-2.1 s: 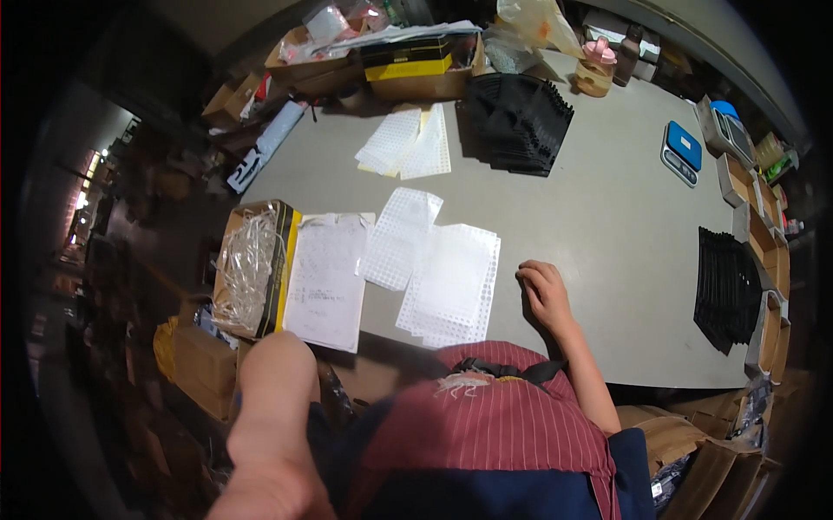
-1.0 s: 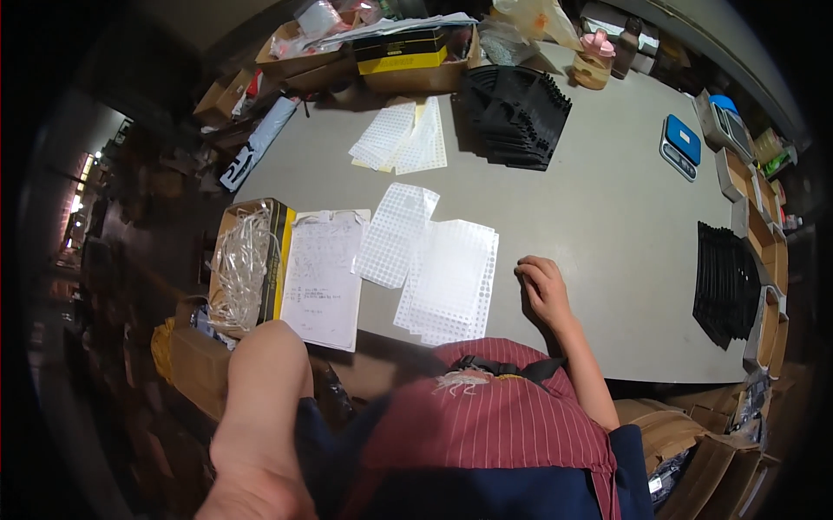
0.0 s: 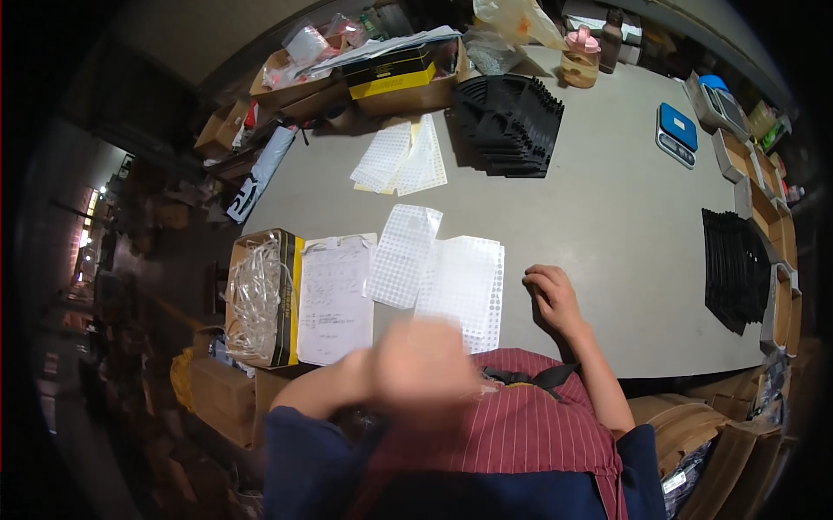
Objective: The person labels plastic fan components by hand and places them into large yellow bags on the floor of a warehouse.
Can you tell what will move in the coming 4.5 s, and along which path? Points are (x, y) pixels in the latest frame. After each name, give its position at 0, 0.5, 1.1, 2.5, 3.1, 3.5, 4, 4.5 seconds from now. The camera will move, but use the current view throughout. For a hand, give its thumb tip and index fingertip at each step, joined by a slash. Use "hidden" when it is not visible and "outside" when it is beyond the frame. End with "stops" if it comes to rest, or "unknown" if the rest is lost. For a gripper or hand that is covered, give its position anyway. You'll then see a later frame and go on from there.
long white sticker sheet: (404, 255) (401, 257) (374, 251) (388, 299) (399, 296) stops
stack of white sticker sheets: (461, 292) (461, 292) (446, 299) (405, 275) stops
stack of black plastic fan-shaped frames: (509, 123) (509, 123) (509, 123) (509, 123) (509, 123) (494, 116) (516, 138) (537, 163)
black plastic fan-shaped frame: hidden hidden hidden hidden hidden (481, 111) (503, 133) (529, 160)
left hand: (452, 376)/(437, 375) (400, 267)/(375, 237) (357, 251)/(352, 239) (456, 315)/(456, 288) (410, 254)/(420, 234) (407, 216)/(413, 195) (387, 209)/(399, 203) (381, 172)/(355, 161)
right hand: (537, 288)/(530, 280) (527, 295)/(521, 280) (491, 322)/(480, 307) (501, 284)/(487, 266) (501, 269)/(489, 259) (490, 128)/(492, 116) (532, 148)/(518, 129) (559, 178)/(551, 164)

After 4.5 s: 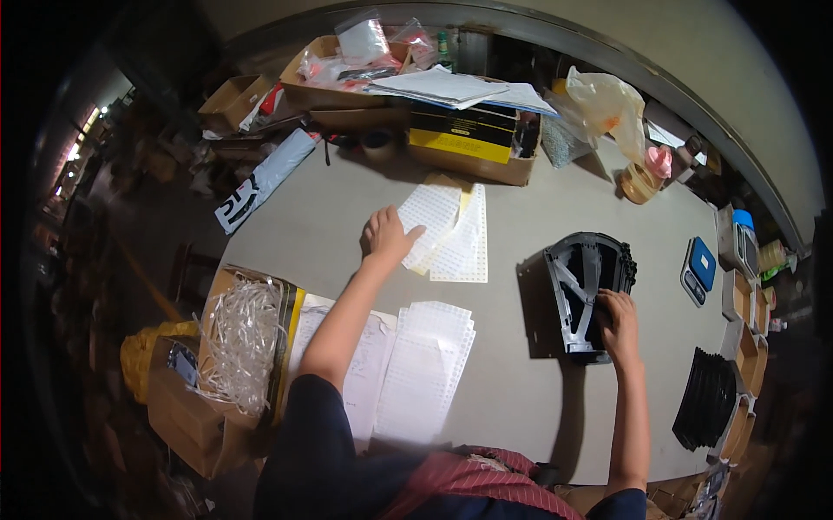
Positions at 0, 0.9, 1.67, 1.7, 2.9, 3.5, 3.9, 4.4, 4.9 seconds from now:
small white sticker sheet: (427, 221) (438, 238) (505, 362) (505, 362) (493, 389) (488, 385) stops
black plastic fan-shaped frame: (582, 287) (588, 422) (573, 421) (574, 421) (612, 252) (583, 284) stops
left hand: (419, 234)/(392, 209) (419, 239)/(420, 240) (474, 365)/(485, 357) (474, 366)/(483, 359) (479, 406)/(473, 402) (470, 405)/(472, 399) (462, 401)/(474, 389) (455, 400)/(472, 382) (457, 400)/(473, 381)
right hand: (602, 315)/(602, 301) (597, 447)/(600, 431) (588, 440)/(589, 423) (588, 440)/(588, 424) (623, 291)/(627, 271) (596, 293)/(601, 280) (591, 287)/(596, 274) (595, 292)/(598, 281) (596, 295)/(597, 282)

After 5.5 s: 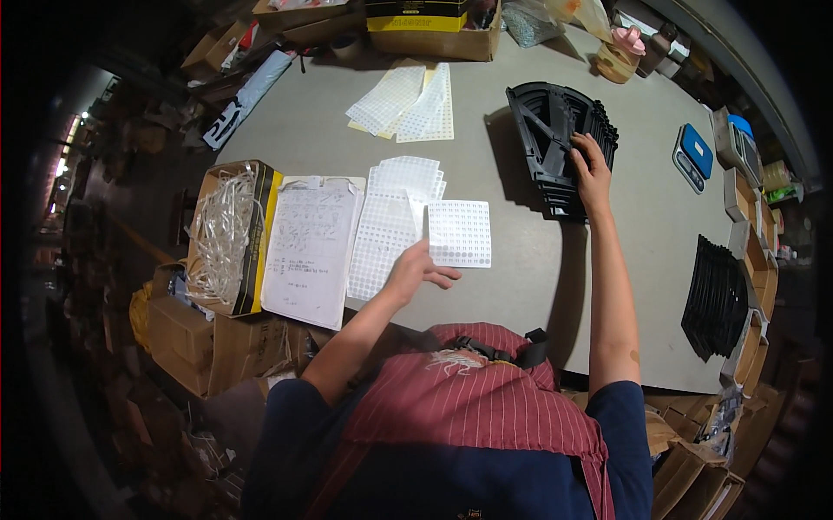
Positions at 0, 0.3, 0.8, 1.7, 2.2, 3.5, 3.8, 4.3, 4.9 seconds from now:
stack of black plastic fan-shaped frames: (564, 151) (564, 151) (564, 151) (564, 151) (564, 151) (544, 223) (538, 248) stops
small white sticker sheet: (459, 234) (459, 234) (459, 234) (460, 232) (464, 236) (488, 235) (495, 260) (485, 297) (472, 276)
black plastic fan-shaped frame: (548, 134) (548, 134) (548, 134) (548, 134) (548, 134) (532, 203) (532, 233) stops
left hand: (431, 262)/(450, 243) (432, 262)/(450, 245) (437, 261)/(450, 249) (441, 260)/(452, 249) (446, 261)/(454, 251) (458, 266)/(472, 246) (467, 288)/(482, 264) (461, 314)/(480, 285) (477, 291)/(489, 282)

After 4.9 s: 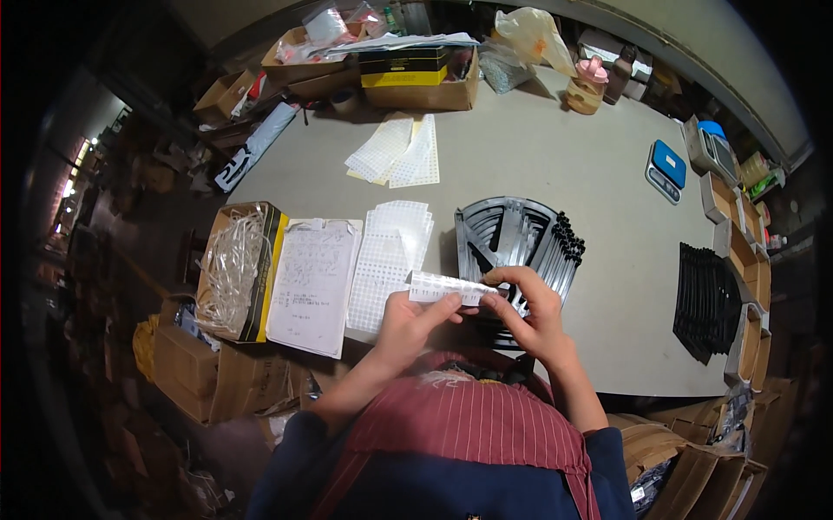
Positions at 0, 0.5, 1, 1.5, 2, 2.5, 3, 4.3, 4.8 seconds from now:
small white sticker sheet: (452, 289) (449, 272) (434, 271) (425, 262) (463, 272) (454, 274) (437, 267) (438, 269) (426, 275)
black plastic fan-shaped frame: (504, 250) (504, 250) (501, 252) (562, 260) (616, 307) (601, 313) stops
black plastic fan-shaped frame: hidden hidden hidden (508, 255) (508, 255) (508, 255) (507, 258) (602, 272) (617, 222)
left hand: (456, 301)/(467, 295) (444, 284)/(458, 283) (432, 279)/(447, 279) (423, 268)/(442, 281) (474, 283)/(482, 280) (468, 285)/(474, 276) (449, 278)/(452, 267) (452, 275)/(460, 269) (438, 277)/(445, 272)
right hand: (488, 301)/(489, 281) (504, 267)/(506, 254) (515, 223)/(529, 212) (563, 228)/(579, 210) (579, 285)/(593, 272) (492, 290)/(496, 281) (527, 242)/(527, 223) (603, 257)/(623, 243) (619, 214)/(640, 218)

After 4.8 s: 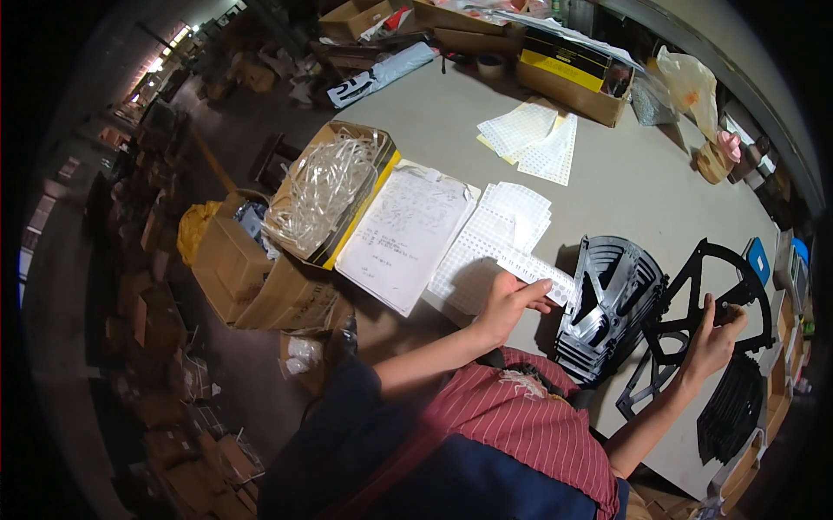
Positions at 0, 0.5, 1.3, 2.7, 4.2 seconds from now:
small white sticker sheet: (536, 276) (530, 263) (508, 250) (507, 245) (537, 247)
black plastic fan-shaped frame: (709, 303) (695, 311) (671, 304) (676, 345) (661, 376)
left hand: (548, 283)/(554, 280) (541, 271)/(548, 266) (510, 274)/(518, 256) (510, 266)/(516, 254) (536, 252)/(539, 253)
right hand: (715, 297)/(728, 310) (711, 303)/(719, 316) (700, 284)/(706, 287) (700, 323)/(706, 336) (665, 362)/(683, 358)

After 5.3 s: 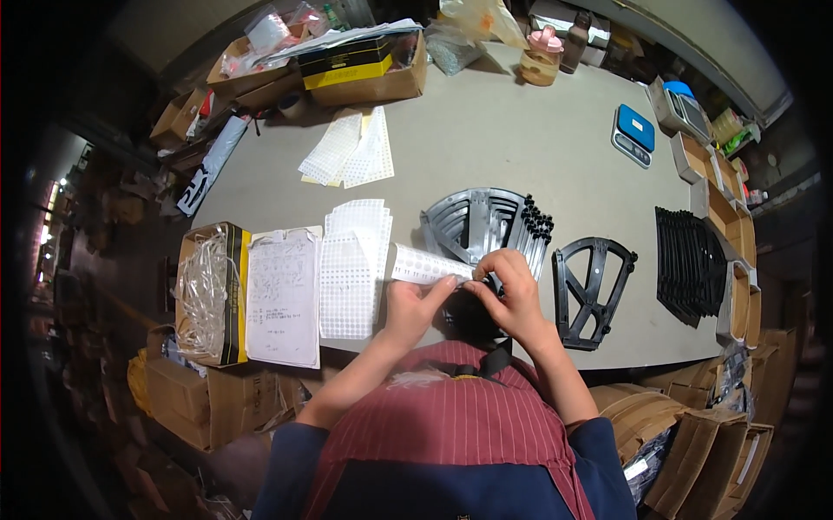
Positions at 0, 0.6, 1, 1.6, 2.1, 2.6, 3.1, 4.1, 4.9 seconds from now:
small white sticker sheet: (431, 268) (408, 261) (391, 264) (366, 256) (430, 250) (435, 264) (437, 286) (437, 292) (426, 297)
black plastic fan-shaped frame: (471, 244) (471, 244) (472, 248) (569, 259) (591, 292) stops
left hand: (449, 282)/(452, 272) (418, 267)/(424, 259) (402, 270)/(407, 264) (379, 262)/(383, 256) (441, 279)/(449, 270) (408, 302)/(413, 267) (431, 282)/(421, 254) (426, 283)/(432, 275) (413, 280)/(417, 274)
right hand: (473, 285)/(484, 276) (489, 234)/(491, 224) (485, 218)/(503, 204) (568, 251)/(584, 232) (516, 271)/(524, 234) (462, 276)/(457, 253) (465, 292)/(459, 267) (462, 287)/(460, 269) (458, 277)/(449, 265)

